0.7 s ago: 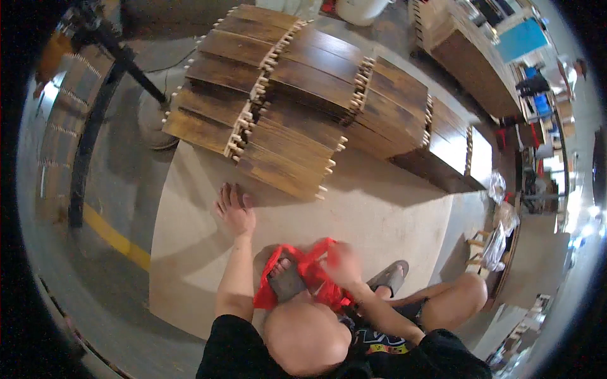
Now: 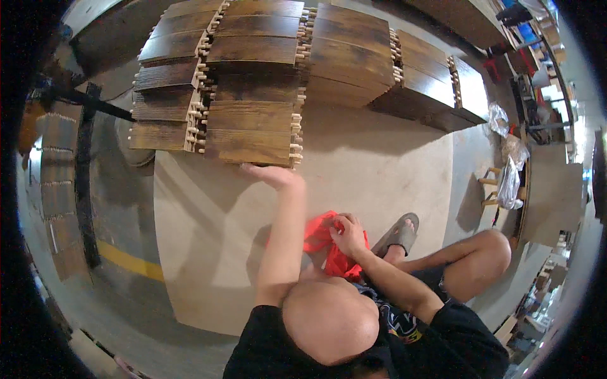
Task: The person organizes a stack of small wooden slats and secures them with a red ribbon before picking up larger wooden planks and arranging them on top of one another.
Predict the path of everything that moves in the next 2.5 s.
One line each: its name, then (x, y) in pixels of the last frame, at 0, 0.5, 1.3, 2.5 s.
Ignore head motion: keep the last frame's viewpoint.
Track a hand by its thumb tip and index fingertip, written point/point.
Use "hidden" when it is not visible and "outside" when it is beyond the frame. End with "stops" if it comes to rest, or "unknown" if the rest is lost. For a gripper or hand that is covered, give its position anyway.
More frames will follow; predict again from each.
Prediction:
red ribbon: (332, 246) (334, 242) (334, 242) (320, 205)
left hand: (240, 167)/(246, 151) (234, 168)/(241, 149) (254, 173)/(264, 163) (336, 239)/(330, 224)
right hand: (333, 230)/(334, 218) (336, 176)/(338, 168) (332, 157)/(331, 151) (339, 178)/(332, 176)

